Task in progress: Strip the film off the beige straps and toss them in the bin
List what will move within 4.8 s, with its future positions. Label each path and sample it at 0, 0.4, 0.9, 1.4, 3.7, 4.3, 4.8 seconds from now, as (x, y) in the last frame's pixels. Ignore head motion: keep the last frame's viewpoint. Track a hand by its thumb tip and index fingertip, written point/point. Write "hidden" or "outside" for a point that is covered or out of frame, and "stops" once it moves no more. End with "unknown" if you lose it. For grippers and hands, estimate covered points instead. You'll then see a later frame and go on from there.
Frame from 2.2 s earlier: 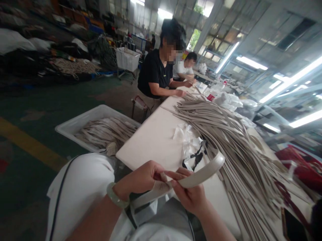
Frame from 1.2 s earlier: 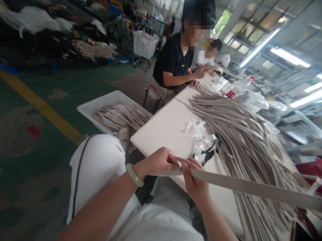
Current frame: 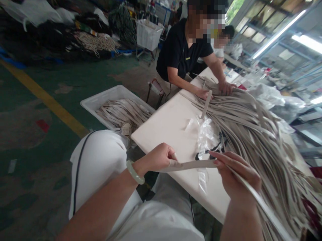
beige strap: (221, 165) (213, 166) (196, 163) (202, 126) hidden hidden hidden
clear plastic film strip: (169, 167) (170, 168) (176, 166) (170, 156) hidden hidden hidden
clear plastic film strip: hidden hidden hidden hidden hidden (203, 167) (205, 193)
left hand: (182, 168)/(176, 167) (183, 168)/(179, 169) (191, 170)/(189, 171) (182, 144)/(183, 155) (175, 155)/(175, 154) (171, 157)/(173, 159) (210, 218)/(221, 194)
right hand: (214, 158)/(210, 152) (201, 157)/(191, 152) (200, 157)/(186, 154) unknown

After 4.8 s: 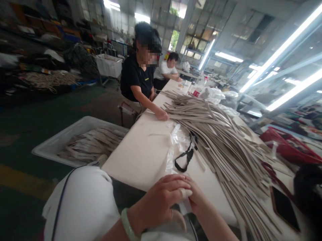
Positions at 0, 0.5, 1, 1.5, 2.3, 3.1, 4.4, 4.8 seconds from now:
beige strap: hidden hidden (242, 182) (240, 175) (183, 144) (175, 159) (182, 192) (182, 184)
clear plastic film strip: (182, 197) (177, 187) (170, 174) (166, 176) (165, 172) (164, 194) (145, 213) (147, 205)
left hand: (189, 220)/(193, 192) (183, 192)/(181, 196) (175, 178)/(171, 177) (173, 178)/(169, 178) (171, 179)/(169, 180) (168, 194)/(171, 197) (150, 213)/(153, 214) (153, 203)/(155, 203)

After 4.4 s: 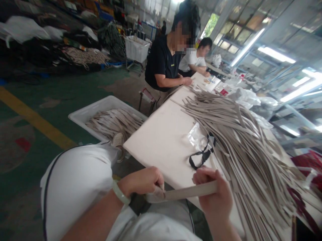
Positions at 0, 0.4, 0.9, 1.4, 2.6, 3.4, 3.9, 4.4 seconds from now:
beige strap: (201, 189) (202, 181) (185, 175) (189, 155) (157, 171) (123, 110) (114, 93) (114, 121)
clear plastic film strip: (157, 195) (160, 189) (167, 181) (164, 171) (154, 178) hidden hidden hidden
left hand: (162, 197)/(164, 198) (166, 189)/(167, 190) (183, 179)/(186, 174) (177, 162)/(172, 170) (168, 149)/(167, 158) (148, 138)/(146, 134) unknown
right hand: (211, 172)/(194, 171) (205, 170)/(193, 169) (203, 162)/(189, 166) (180, 196)/(173, 181) (173, 142)/(163, 145) unknown

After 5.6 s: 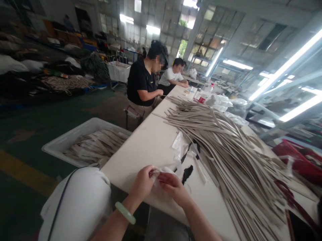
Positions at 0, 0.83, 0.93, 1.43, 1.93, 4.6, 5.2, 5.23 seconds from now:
beige strap: hidden hidden hidden hidden (240, 194) (187, 180) (179, 185) (172, 189)
clear plastic film strip: (162, 174) (186, 188) (169, 186) (150, 189) (156, 192) hidden (151, 201) (151, 201)
black fabric strip: (187, 164) (177, 177) (179, 171) stops
left hand: (157, 172)/(159, 172) (161, 211)/(162, 202) (160, 180)/(163, 192) (159, 174)/(157, 176) (164, 180)/(161, 185) unknown
right hand: (160, 185)/(157, 175) (189, 162)/(177, 167) (172, 179)/(163, 192) (174, 195)/(171, 195) (239, 190)/(239, 192) (195, 164)/(179, 164) (172, 179)/(160, 176) (166, 183)/(155, 179)

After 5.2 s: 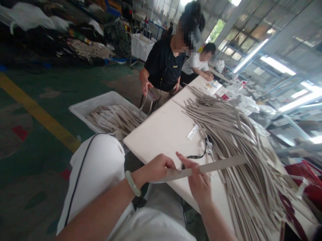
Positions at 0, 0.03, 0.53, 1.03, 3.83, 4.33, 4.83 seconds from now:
beige strap: (201, 169) (193, 171) (189, 172) (188, 141) hidden hidden hidden
clear plastic film strip: (169, 175) (170, 175) (178, 182) (161, 174) hidden hidden hidden
clear plastic film strip: (208, 147) (208, 147) (208, 147) (208, 147) (208, 147) (210, 145) (186, 169)
left hand: (178, 173)/(175, 178) (178, 173)/(176, 179) (189, 192)/(190, 182) (175, 160)/(173, 166) (173, 172)/(176, 174) (170, 166)/(173, 172) (183, 156)/(183, 164)
right hand: (196, 163)/(184, 157) (189, 165)/(178, 159) (205, 151)/(197, 162) (170, 182)/(163, 171) (181, 136)/(178, 135) (210, 151)/(208, 149) (182, 173)/(180, 174)

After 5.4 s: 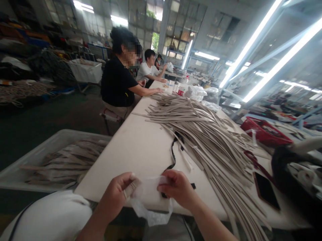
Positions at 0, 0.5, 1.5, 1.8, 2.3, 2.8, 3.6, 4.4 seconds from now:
beige strap: hidden hidden hidden (194, 158) (176, 142) (170, 147) (171, 151) (172, 157)
clear plastic film strip: (150, 197) (146, 218) (144, 190) (144, 193) (139, 199) (138, 198) (136, 199) (134, 206)
left hand: (143, 181)/(136, 192) (150, 197)/(152, 208) (152, 180)/(147, 192) (152, 183)/(147, 194) (148, 188)/(145, 199) (146, 189)/(146, 198) (150, 190)/(148, 190) (151, 192)/(146, 191)
right hand: (158, 188)/(163, 186) (158, 200)/(149, 208) unknown

